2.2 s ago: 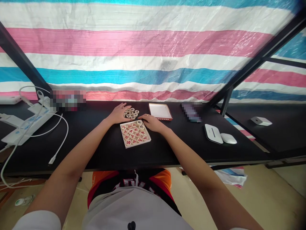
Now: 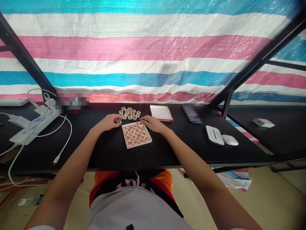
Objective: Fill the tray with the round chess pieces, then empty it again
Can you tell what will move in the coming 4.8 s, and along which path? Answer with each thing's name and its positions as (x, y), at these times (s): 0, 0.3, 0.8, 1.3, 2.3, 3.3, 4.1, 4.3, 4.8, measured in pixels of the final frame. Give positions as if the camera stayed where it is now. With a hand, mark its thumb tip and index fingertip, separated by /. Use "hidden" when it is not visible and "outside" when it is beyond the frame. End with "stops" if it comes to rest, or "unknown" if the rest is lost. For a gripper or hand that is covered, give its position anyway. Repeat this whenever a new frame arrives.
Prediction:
round wooden chess piece: hidden hidden (137, 126) (133, 128) (122, 120) hidden hidden hidden hidden
round wooden chess piece: hidden hidden hidden hidden hidden (123, 126) (115, 118) (117, 117) (117, 116)
left hand: (121, 124)/(122, 120) (122, 122)/(119, 123) (131, 125)/(131, 125) (136, 131)/(138, 130) (126, 123)/(125, 123) (125, 131)/(128, 128) (116, 120)/(115, 118) (119, 118)/(118, 118) (132, 129)/(131, 127)

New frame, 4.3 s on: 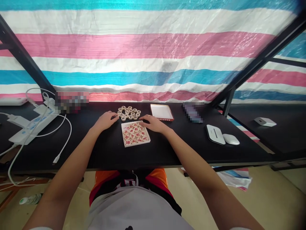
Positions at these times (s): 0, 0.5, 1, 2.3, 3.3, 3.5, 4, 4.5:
left hand: (119, 118)/(118, 117) (132, 128)/(131, 126) (133, 128)/(131, 127) (129, 129)/(127, 127) (125, 130)/(129, 129) (125, 131)/(129, 128) (125, 131)/(128, 128) (128, 131)/(130, 128)

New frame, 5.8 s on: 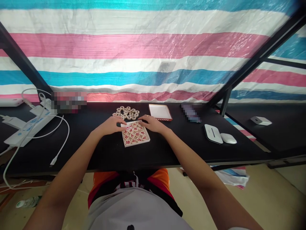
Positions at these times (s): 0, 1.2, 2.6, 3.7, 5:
round chess piece with red character: (122, 125) (122, 127) (116, 120) hidden hidden
round chess piece with red character: hidden hidden hidden (128, 129) (116, 119)
left hand: (127, 129)/(127, 126) (128, 133)/(127, 131) (119, 122)/(113, 127) (131, 133)/(132, 131) (119, 124)/(117, 122)

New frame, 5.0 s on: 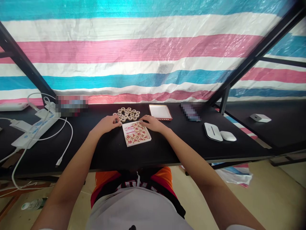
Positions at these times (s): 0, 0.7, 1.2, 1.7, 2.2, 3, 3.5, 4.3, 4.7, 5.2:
round chess piece with red character: hidden hidden (128, 130) (119, 124) (119, 124) (119, 122) (120, 121) hidden hidden hidden
left hand: (121, 124)/(118, 123) (133, 130)/(137, 132) (133, 132)/(134, 133) (119, 119)/(116, 119) (117, 120)/(114, 121) (121, 124)/(117, 126) (122, 123)/(120, 125) (133, 126)/(134, 127) (134, 127)/(133, 129) (133, 129)/(132, 131)

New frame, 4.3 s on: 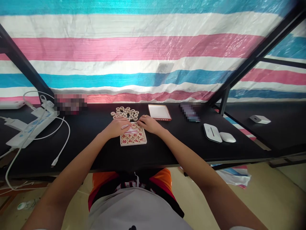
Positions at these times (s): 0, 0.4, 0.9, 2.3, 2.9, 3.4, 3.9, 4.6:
round chess piece with red character: hidden hidden hidden (123, 141) (124, 141) (123, 126) hidden hidden
left hand: (131, 127)/(132, 127) (132, 127)/(132, 130) (132, 130)/(131, 131) (126, 134)/(126, 124) (126, 143)/(131, 126) (128, 130)/(129, 124) (131, 143)/(135, 124) (137, 138)/(139, 127)

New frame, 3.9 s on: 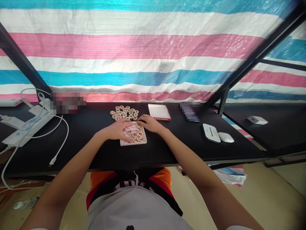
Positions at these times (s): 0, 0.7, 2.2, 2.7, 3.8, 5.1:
round chess piece with red character: hidden hidden (133, 135) (114, 120) hidden hidden
round chess piece with red character: hidden hidden hidden (124, 131) (123, 131) (117, 120)
left hand: (131, 142)/(135, 123) (136, 138)/(139, 126) (137, 140)/(139, 136) (116, 126)/(116, 123) (127, 136)/(127, 131) (119, 124)/(119, 121)

